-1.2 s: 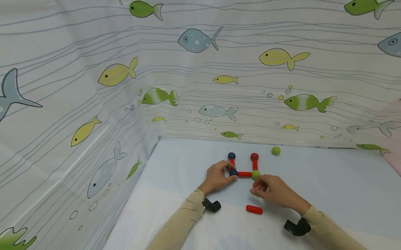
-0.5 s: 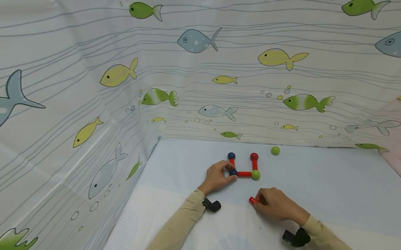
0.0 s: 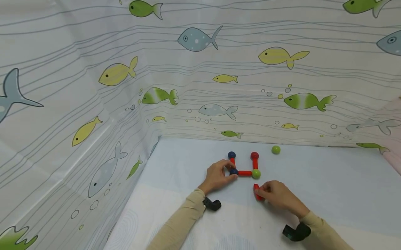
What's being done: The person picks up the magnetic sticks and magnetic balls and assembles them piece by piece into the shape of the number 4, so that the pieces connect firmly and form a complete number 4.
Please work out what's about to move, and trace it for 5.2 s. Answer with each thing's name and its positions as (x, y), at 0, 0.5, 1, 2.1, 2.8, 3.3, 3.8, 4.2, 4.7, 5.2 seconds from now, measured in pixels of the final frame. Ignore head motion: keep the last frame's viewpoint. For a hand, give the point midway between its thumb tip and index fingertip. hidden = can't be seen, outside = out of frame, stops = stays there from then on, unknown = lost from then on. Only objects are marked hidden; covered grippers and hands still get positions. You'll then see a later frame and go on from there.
green magnetic ball: (276, 150) (276, 150) (276, 150) (276, 150) (275, 152) (276, 157) (278, 166) (275, 176) (271, 185) (264, 197)
right hand: (255, 195) (254, 189) (255, 188) (276, 160) (272, 152) (273, 158) (275, 168) (272, 178) (268, 187) (260, 200)

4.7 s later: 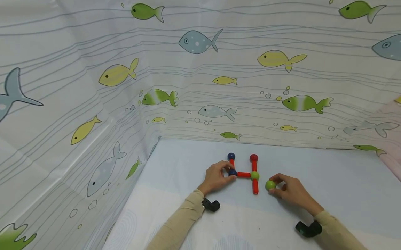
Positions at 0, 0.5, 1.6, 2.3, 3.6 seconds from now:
green magnetic ball: (270, 185) (263, 198) (258, 197) (258, 197) (254, 196)
right hand: (267, 188) (258, 200) (254, 199) (251, 197) (247, 197)

